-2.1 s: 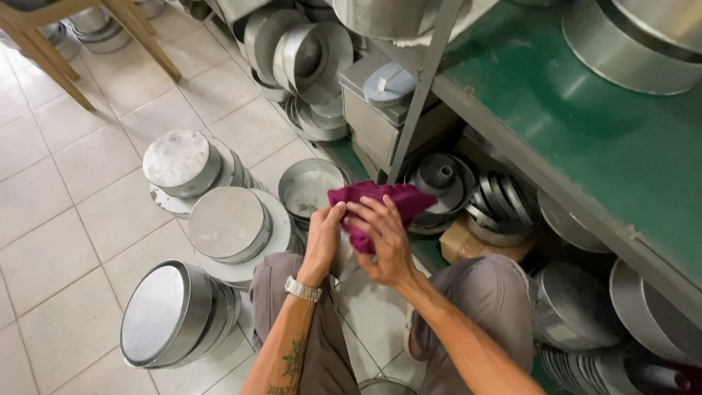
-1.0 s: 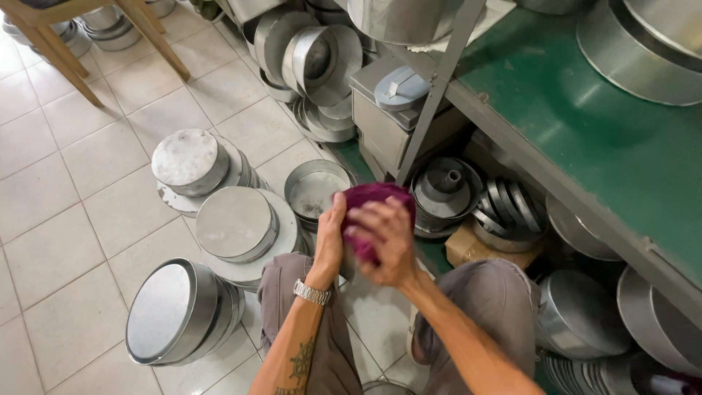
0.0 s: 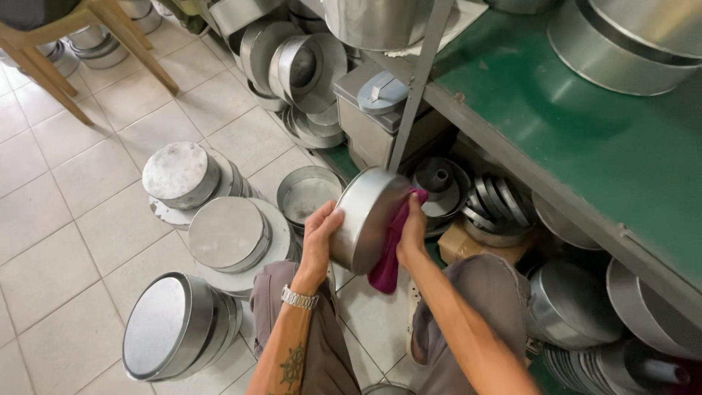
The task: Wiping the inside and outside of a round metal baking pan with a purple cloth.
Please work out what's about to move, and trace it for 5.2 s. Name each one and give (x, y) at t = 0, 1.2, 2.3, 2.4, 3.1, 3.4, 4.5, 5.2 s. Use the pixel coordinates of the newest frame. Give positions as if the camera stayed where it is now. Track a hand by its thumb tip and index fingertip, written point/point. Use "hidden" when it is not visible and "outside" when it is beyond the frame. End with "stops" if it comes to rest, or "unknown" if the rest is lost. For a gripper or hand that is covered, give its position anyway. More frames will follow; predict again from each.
purple cloth: (395, 247) (377, 200) (399, 214) (412, 232) (376, 228) (382, 257) (367, 236) (386, 249)
round metal baking pan: (371, 219) (362, 240) (353, 248) (347, 234) (385, 217) (367, 212) (369, 215) (378, 231)
left hand: (341, 209)/(340, 223) (357, 216)/(361, 240) (321, 216)/(323, 231) (288, 201)/(294, 218) (376, 220)/(362, 177) (331, 196)/(323, 175) (330, 195)/(322, 184) (346, 199)/(342, 187)
right hand: (413, 184)/(411, 197) (385, 217)/(364, 193) (394, 207)/(377, 216) (407, 203)/(392, 208) (378, 203)/(365, 206) (348, 262)/(352, 267) (378, 216)/(368, 203) (380, 233)/(377, 218)

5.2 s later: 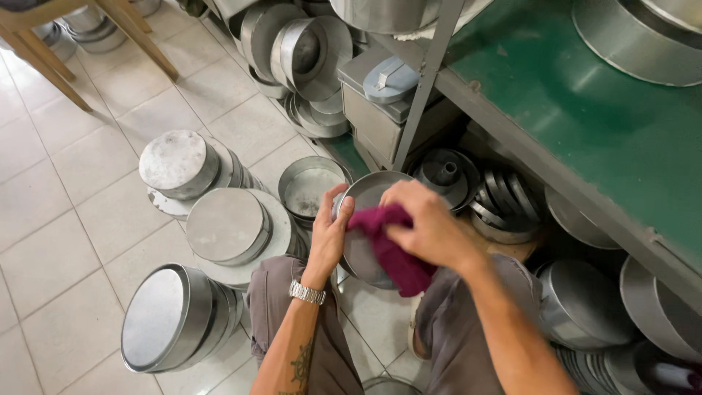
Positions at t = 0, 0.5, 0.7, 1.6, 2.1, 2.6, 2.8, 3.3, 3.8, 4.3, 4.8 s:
purple cloth: (393, 247) (444, 160) (424, 174) (401, 211) (364, 263) (369, 269) (419, 250) (488, 283) outside outside outside
round metal baking pan: (384, 228) (393, 233) (397, 232) (393, 233) (375, 221) (373, 218) (371, 220) (415, 218) outside outside outside
left hand: (352, 194)/(347, 181) (348, 197)/(351, 186) (344, 197)/(352, 188) (353, 197)/(352, 184) (350, 199)/(341, 178) (358, 199)/(343, 175) (349, 195)/(336, 174) (347, 212)/(342, 150) outside outside outside
right hand: (387, 231)/(383, 214) (463, 122)/(483, 111) (457, 118)/(487, 112) (393, 222)/(396, 204) (355, 266)/(343, 256) (368, 281)/(363, 282) (417, 272)/(389, 268) (466, 270)/(476, 229) outside outside outside

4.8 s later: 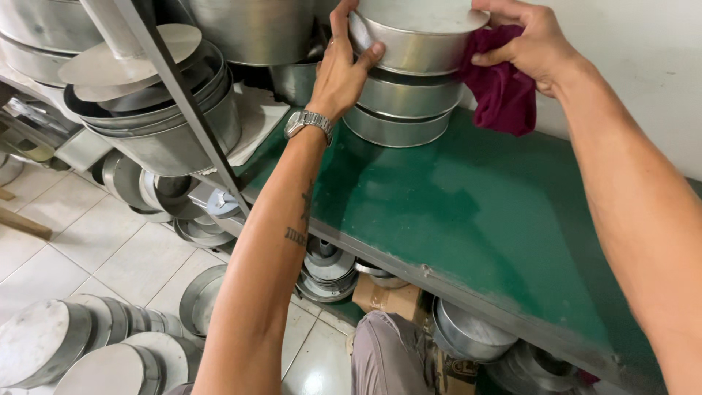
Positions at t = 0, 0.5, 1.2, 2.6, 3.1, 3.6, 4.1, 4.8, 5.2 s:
purple cloth: (499, 82) (497, 86) (542, 64) (206, 284) (223, 332) (224, 352) (225, 359) (227, 338) (225, 355)
round metal baking pan: (417, 33) (412, 36) (414, 36) (408, 49) stops
left hand: (379, 49)/(356, 6) (376, 54)/(352, 9) (369, 56)/(356, 15) (196, 220)/(201, 201) (115, 329)/(186, 332) (191, 354)/(187, 348) (156, 323)/(165, 309) (198, 362)/(173, 292) (161, 338)/(143, 311)
right hand: (474, 64)/(473, 6) (471, 67)/(468, 13) (540, 26)/(519, 8) (212, 271)/(202, 231) (226, 287)/(235, 287) (252, 341)/(252, 324) (259, 323)/(270, 263) (229, 348)/(230, 314) (262, 358)/(260, 361)

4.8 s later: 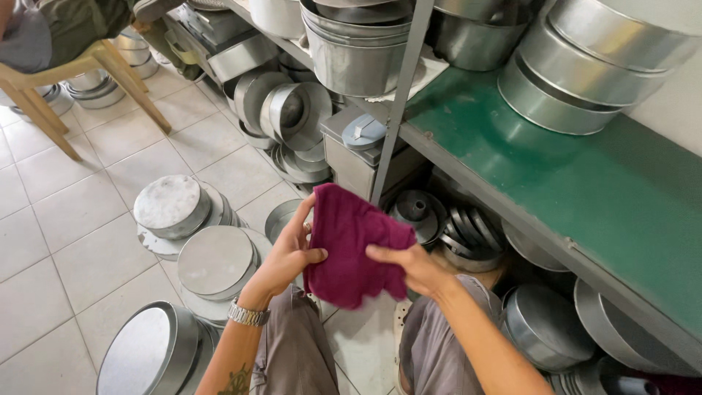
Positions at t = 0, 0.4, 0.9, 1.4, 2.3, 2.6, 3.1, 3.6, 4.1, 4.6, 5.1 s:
purple cloth: (353, 247) (361, 256) (355, 276) (289, 260) (280, 258) (284, 253) (362, 226) (378, 224) (339, 227) (372, 240) (358, 219)
smaller round metal baking pan: (216, 261) (216, 261) (216, 261) (219, 264) (228, 256) (228, 246) (293, 229) (327, 239) (329, 250) (344, 242) (340, 256)
left hand: (327, 257)/(320, 194) (313, 224)/(311, 196) (317, 233)/(319, 223) (192, 266)/(172, 260) (181, 256)/(183, 258) (180, 241)/(178, 239) (274, 209)/(276, 208) (315, 238)/(321, 237) (314, 230)/(324, 241) (332, 231)/(337, 234) (324, 226)/(325, 241)
right hand: (357, 254)/(356, 229) (386, 271)/(386, 273) (333, 268)/(342, 258) (265, 253)/(267, 243) (260, 250)/(260, 243) (264, 241)/(267, 231) (362, 203)/(364, 195) (382, 216)/(383, 204) (357, 227)/(336, 211) (376, 233)/(372, 208) (371, 233)/(352, 209)

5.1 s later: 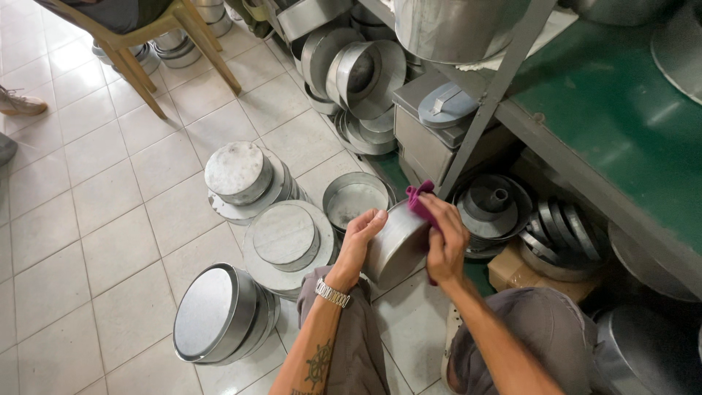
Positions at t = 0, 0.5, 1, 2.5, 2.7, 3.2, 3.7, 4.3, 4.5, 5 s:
purple cloth: (423, 211) (439, 235) (402, 237) (486, 272) (468, 274) (418, 261) (412, 264) (434, 236) (410, 225) (408, 236)
smaller round metal baking pan: (397, 244) (411, 238) (402, 216) (400, 239) (394, 229) (421, 226) (404, 233) (401, 234) (417, 243) (395, 238)
left hand: (384, 212)/(383, 227) (407, 225)/(406, 230) (370, 216)/(375, 218) (349, 203)/(358, 214) (339, 196)/(351, 206) (428, 243)/(410, 185) (381, 207)/(378, 188) (380, 205)/(377, 187) (399, 210)/(396, 193) (382, 226)/(378, 193)
right hand: (436, 228)/(417, 199) (455, 222)/(447, 200) (378, 280)/(363, 246) (455, 191)/(419, 211) (449, 225)/(431, 212) (411, 252)/(409, 230) (403, 260)/(393, 238) (439, 236)/(432, 225) (410, 244)/(400, 217) (413, 249)/(405, 235)

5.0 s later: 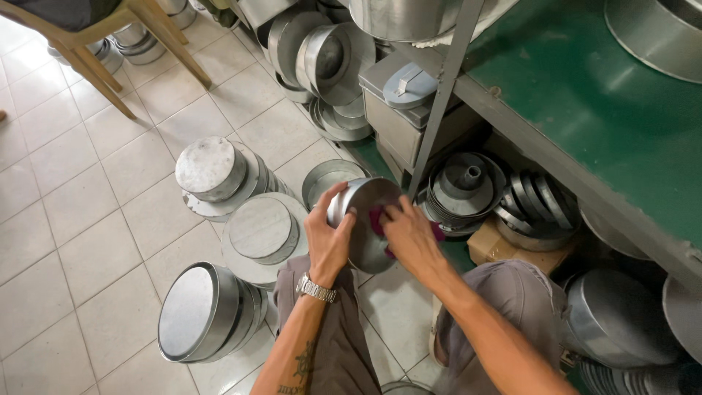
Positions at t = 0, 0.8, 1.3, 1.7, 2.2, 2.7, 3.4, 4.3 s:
purple cloth: (386, 221) (376, 282) (377, 255) (376, 279) (399, 258) (404, 244) (406, 247) (417, 238)
smaller round metal baking pan: (369, 224) (365, 205) (361, 204) (369, 204) (387, 200) (389, 205) (392, 203) (395, 216)
left hand: (354, 213)/(348, 180) (348, 201)/(334, 176) (340, 201)/(326, 178) (359, 200)/(341, 176) (389, 218)/(355, 182) (394, 224)/(366, 184) (396, 222)/(371, 187) (395, 239)/(378, 195)
right hand: (391, 233)/(383, 220) (383, 266)/(341, 243) (398, 258)/(361, 250) (374, 270)/(352, 242) (386, 252)/(374, 228) (392, 228)/(394, 203) (390, 229)/(393, 205) (410, 216)/(414, 201)

